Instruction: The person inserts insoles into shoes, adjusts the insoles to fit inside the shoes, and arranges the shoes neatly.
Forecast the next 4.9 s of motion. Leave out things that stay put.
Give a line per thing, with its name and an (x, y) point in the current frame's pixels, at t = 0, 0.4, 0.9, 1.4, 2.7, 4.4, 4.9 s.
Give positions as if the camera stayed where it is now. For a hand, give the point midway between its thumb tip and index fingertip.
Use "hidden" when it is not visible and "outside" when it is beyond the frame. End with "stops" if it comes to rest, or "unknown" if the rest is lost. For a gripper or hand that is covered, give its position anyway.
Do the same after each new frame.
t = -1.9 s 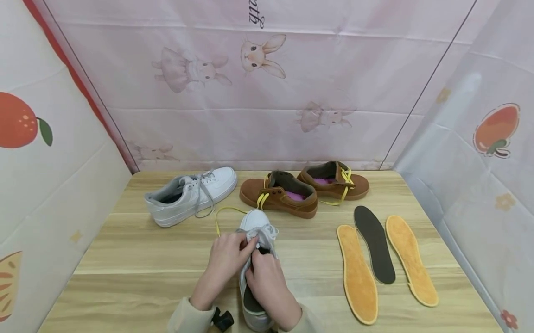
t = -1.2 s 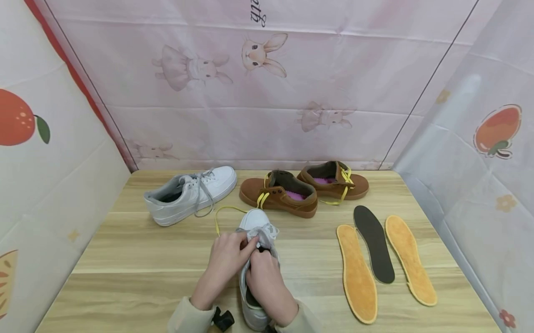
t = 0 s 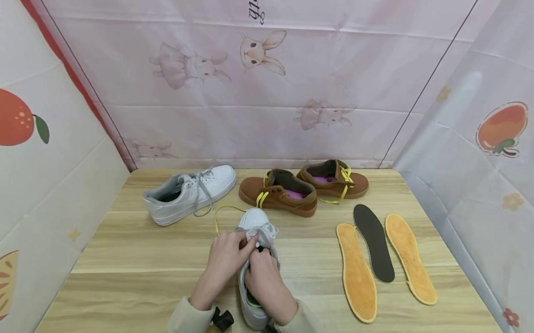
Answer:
dark insole: (252, 292) (252, 292) (252, 292) (252, 292) (251, 288) (253, 277) (253, 277)
right hand: (247, 258) (248, 258) (247, 257) (247, 260) (248, 267) (252, 294) (252, 289)

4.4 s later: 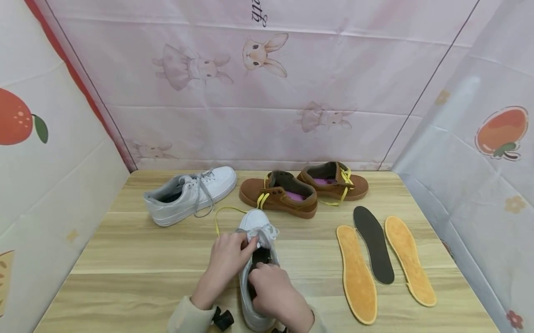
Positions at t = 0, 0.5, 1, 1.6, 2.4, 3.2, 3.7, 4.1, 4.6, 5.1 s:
white sneaker: (259, 265) (258, 265) (258, 264) (258, 267) (258, 266) (256, 268) (234, 265) (214, 266) (182, 270) (185, 268)
dark insole: (255, 277) (255, 278) (254, 276) (261, 283) (261, 283) (258, 283) (236, 284) (214, 290) (178, 295) (181, 288)
left hand: (247, 245) (248, 245) (247, 245) (248, 250) (248, 255) (244, 255) (220, 253) (197, 256) (164, 261) (168, 255)
right hand: (254, 295) (253, 289) (252, 288) (259, 261) (269, 265) (267, 266) (246, 265) (225, 269) (194, 273) (194, 272)

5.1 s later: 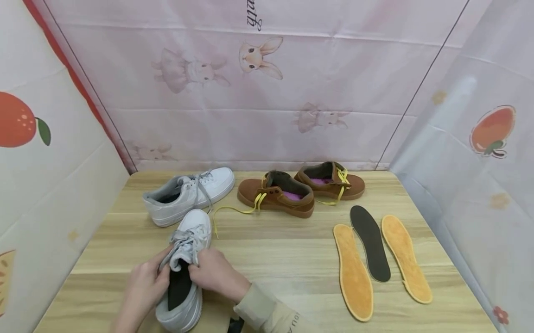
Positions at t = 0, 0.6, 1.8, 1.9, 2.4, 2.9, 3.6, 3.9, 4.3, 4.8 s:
left hand: (167, 253) (173, 247) (153, 209) (153, 209) (158, 205) (161, 207) (165, 207) (164, 205) stops
right hand: (192, 270) (194, 263) (192, 252) (194, 248) (204, 222) (205, 209) (206, 210) (205, 209) (202, 205) (198, 197)

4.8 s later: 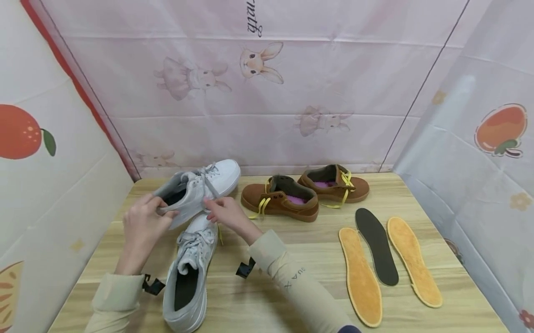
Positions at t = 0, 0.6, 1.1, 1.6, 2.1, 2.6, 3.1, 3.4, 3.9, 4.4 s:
white sneaker: (195, 192) (206, 195) (209, 199) (209, 203) (229, 214) (253, 244) (265, 261) stops
left hand: (168, 209) (173, 216) (176, 226) (184, 232) (210, 259) (248, 299) (261, 321) (263, 323) (266, 321) (268, 318)
right hand: (202, 203) (203, 206) (208, 209) (217, 210) (243, 219) (270, 245) (279, 267) stops

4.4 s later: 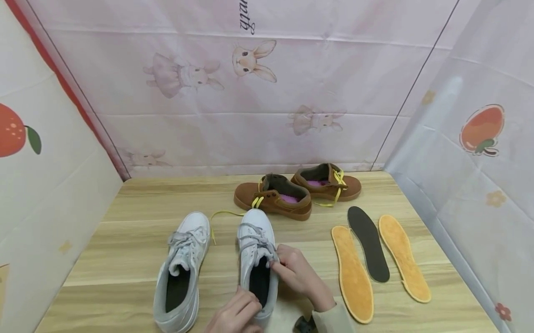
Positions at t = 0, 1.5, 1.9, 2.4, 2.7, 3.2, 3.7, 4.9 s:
left hand: (261, 317) (254, 253) stops
right hand: (270, 267) (259, 251) (256, 251) (255, 247) (256, 250) (269, 239) (305, 228) (358, 237)

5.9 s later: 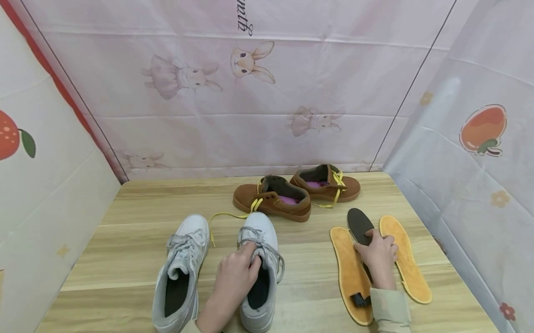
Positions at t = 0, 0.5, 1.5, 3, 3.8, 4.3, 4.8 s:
dark insole: (369, 245) (367, 246) (361, 239) (315, 232) (292, 251) (280, 261) (276, 263)
orange insole with gray underside: (350, 276) (350, 276) (344, 277) (309, 303) stops
right hand: (358, 239) (357, 240) (355, 231) (311, 226) (286, 242) (273, 253) (267, 254)

